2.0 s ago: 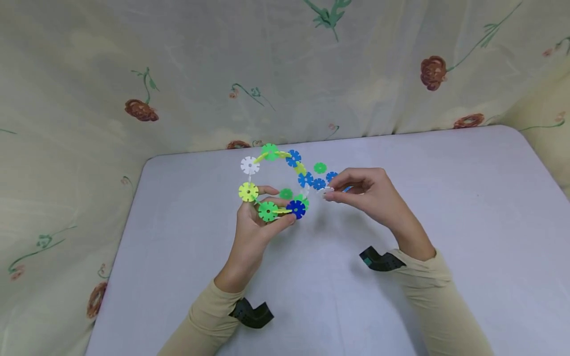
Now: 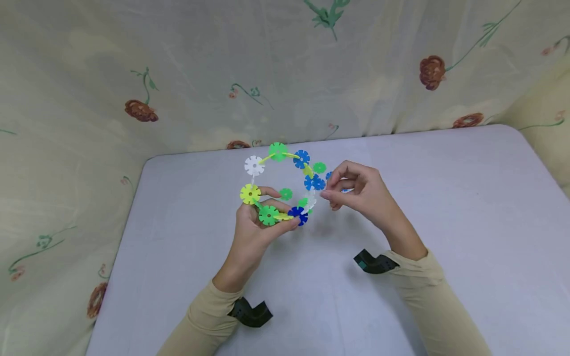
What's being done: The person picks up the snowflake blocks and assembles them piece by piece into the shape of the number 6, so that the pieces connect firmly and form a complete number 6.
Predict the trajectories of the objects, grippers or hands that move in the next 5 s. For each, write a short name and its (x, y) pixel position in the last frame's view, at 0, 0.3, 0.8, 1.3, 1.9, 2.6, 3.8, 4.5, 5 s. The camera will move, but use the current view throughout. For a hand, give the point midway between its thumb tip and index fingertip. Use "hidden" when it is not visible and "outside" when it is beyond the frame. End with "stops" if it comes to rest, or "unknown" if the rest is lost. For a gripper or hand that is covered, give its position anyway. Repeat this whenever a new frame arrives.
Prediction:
ring-shaped snowflake block assembly: (281, 184) (284, 184) (287, 180) (286, 181) (287, 181) (288, 182) (303, 187) (301, 202) (301, 200)
white snowflake block: (311, 207) (311, 206) (308, 204) (308, 204) (308, 204) (308, 206) (326, 210) (324, 221) (324, 219)
left hand: (295, 205) (296, 206) (294, 205) (294, 205) (293, 205) (294, 206) (296, 195) (275, 191) (275, 190)
right hand: (327, 194) (319, 211) (326, 197) (325, 197) (325, 197) (323, 202) (330, 171) (325, 184) (326, 186)

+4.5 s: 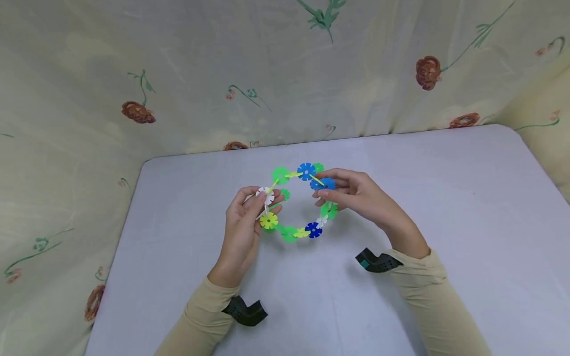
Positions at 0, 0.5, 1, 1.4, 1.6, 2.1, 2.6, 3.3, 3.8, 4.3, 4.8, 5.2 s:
ring-shaped snowflake block assembly: (298, 203) (298, 201) (297, 203) (298, 205) (298, 205) (303, 209) (311, 220) (313, 224) (313, 224) (313, 226) stops
white snowflake block: (322, 222) (321, 220) (318, 224) (320, 226) (321, 227) (325, 233) (329, 247) (330, 252) (330, 254) stops
yellow snowflake block: hidden hidden hidden (369, 200) (369, 199) (359, 189) (309, 168) (288, 186) (288, 188) (287, 191) (291, 196) (292, 196)
left hand: (272, 191) (272, 190) (272, 191) (272, 191) (274, 191) (278, 194) (284, 199) (287, 202) (288, 202) (289, 203) (292, 206) (293, 207)
right hand: (322, 185) (323, 186) (333, 189) (369, 196) (370, 198) (362, 187) (318, 166) (294, 185) (294, 190) (294, 192) (298, 196) (299, 197)

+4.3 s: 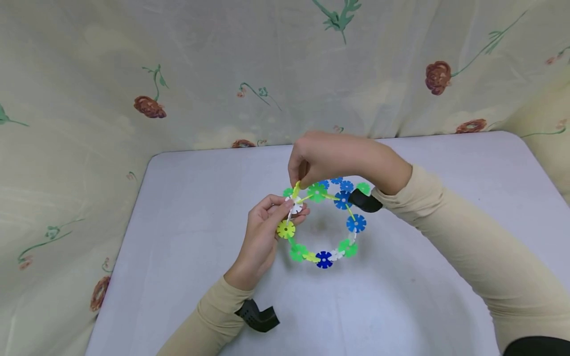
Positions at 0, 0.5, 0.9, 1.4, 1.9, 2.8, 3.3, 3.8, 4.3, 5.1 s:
ring-shaped snowflake block assembly: (321, 225) (322, 228) (322, 228) (318, 224) (311, 219) (311, 221) (316, 227) (319, 234) (319, 236) (315, 226)
white snowflake block: (337, 255) (337, 257) (336, 257) (333, 251) (325, 243) (327, 245) (329, 251) (324, 258) (323, 260) (328, 251)
yellow snowflake block: (296, 190) (300, 194) (300, 195) (297, 192) (290, 190) (287, 191) (297, 198) (305, 203) (305, 206) (293, 196)
blue snowflake block: (346, 186) (346, 186) (346, 186) (346, 186) (346, 186) (345, 184) (339, 172) (319, 187) (314, 192) (297, 183)
left hand: (297, 202) (300, 205) (301, 205) (296, 202) (291, 192) (294, 193) (304, 201) (309, 205) (310, 207) (300, 199)
right hand: (303, 191) (307, 195) (307, 196) (305, 178) (337, 178) (347, 183) (344, 170) (327, 185) (321, 191) (347, 171)

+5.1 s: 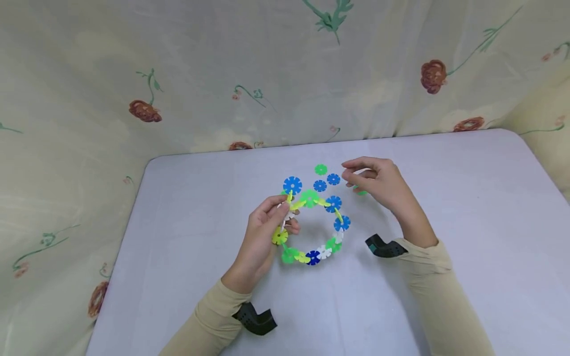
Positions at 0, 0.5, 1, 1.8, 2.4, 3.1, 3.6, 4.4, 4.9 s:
ring-shaped snowflake block assembly: (312, 227) (307, 224) (310, 230) (319, 252) (319, 260) (319, 263) (315, 265) (314, 263) (313, 236)
white snowflake block: (325, 252) (326, 247) (327, 256) (326, 289) (325, 297) (323, 300) (318, 302) (317, 301) (328, 263)
yellow snowflake block: (289, 198) (281, 197) (285, 201) (302, 215) (304, 219) (304, 220) (302, 221) (301, 220) (290, 205)
blue snowflake block: (292, 185) (283, 184) (287, 188) (309, 202) (312, 206) (311, 208) (310, 210) (307, 208) (293, 194)
green snowflake block: (360, 190) (360, 187) (348, 180) (321, 187) (318, 192) (316, 196) (315, 196) (312, 195) (297, 181)
left hand: (296, 201) (290, 196) (293, 201) (309, 211) (312, 214) (311, 217) (310, 218) (310, 215) (298, 204)
right hand: (344, 172) (361, 187) (351, 177) (329, 185) (326, 191) (324, 192) (323, 193) (319, 193) (320, 182)

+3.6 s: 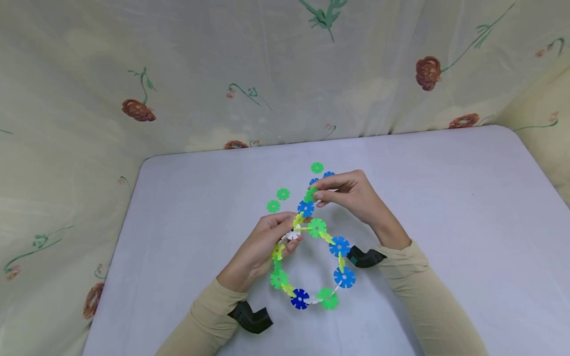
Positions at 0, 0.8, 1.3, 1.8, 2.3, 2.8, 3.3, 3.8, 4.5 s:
ring-shaped snowflake block assembly: (311, 263) (310, 262) (308, 234) (306, 230) (301, 236) stops
white snowflake block: (314, 301) (313, 299) (324, 261) (323, 255) (319, 259) (315, 256) (314, 253) (315, 256) (316, 259)
yellow snowflake block: (298, 220) (296, 218) (286, 204) (281, 202) (275, 215) hidden hidden hidden hidden
blue snowflake block: (305, 209) (303, 206) (289, 192) (283, 190) (277, 201) (275, 204) (276, 203) stops
green snowflake block: (311, 195) (307, 193) (292, 179) (285, 176) (276, 187) (274, 190) (275, 189) (277, 192) (280, 192)
left hand: (306, 217) (305, 214) (294, 202) (288, 197) (282, 190) (282, 191) (282, 191) (284, 192) (287, 193)
right hand: (319, 191) (315, 191) (316, 181) (317, 201) (309, 208) (308, 209) (330, 183) (319, 184) (322, 185)

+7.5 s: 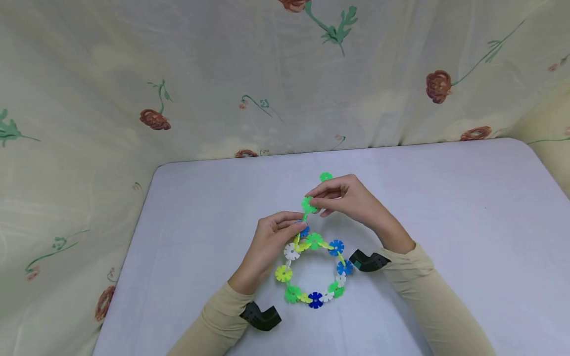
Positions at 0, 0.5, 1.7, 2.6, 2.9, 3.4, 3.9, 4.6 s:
ring-shaped snowflake block assembly: (314, 270) (313, 272) (306, 279) (297, 277) (297, 278) (305, 293) (303, 293) (300, 296)
white snowflake block: (327, 297) (325, 298) (323, 304) (316, 300) (316, 301) (320, 321) (318, 321) (312, 325)
yellow snowflake block: (297, 239) (296, 239) (282, 250) (271, 251) (272, 251) (282, 262) stops
blue snowflake block: (303, 232) (301, 231) (284, 238) (272, 239) (273, 240) (284, 250) stops
green snowflake block: (305, 219) (303, 218) (287, 227) (273, 227) (274, 228) (287, 238) stops
green snowflake block: (309, 206) (308, 207) (290, 215) (275, 216) (276, 217) (292, 228) stops
green snowflake block: hidden hidden hidden (288, 215) (294, 199) (293, 211) stops
left hand: (310, 217) (309, 218) (294, 214) (279, 213) (282, 216) (295, 224) stops
right hand: (314, 199) (313, 201) (298, 212) (297, 212) (302, 199) (302, 206) (299, 211) (297, 212)

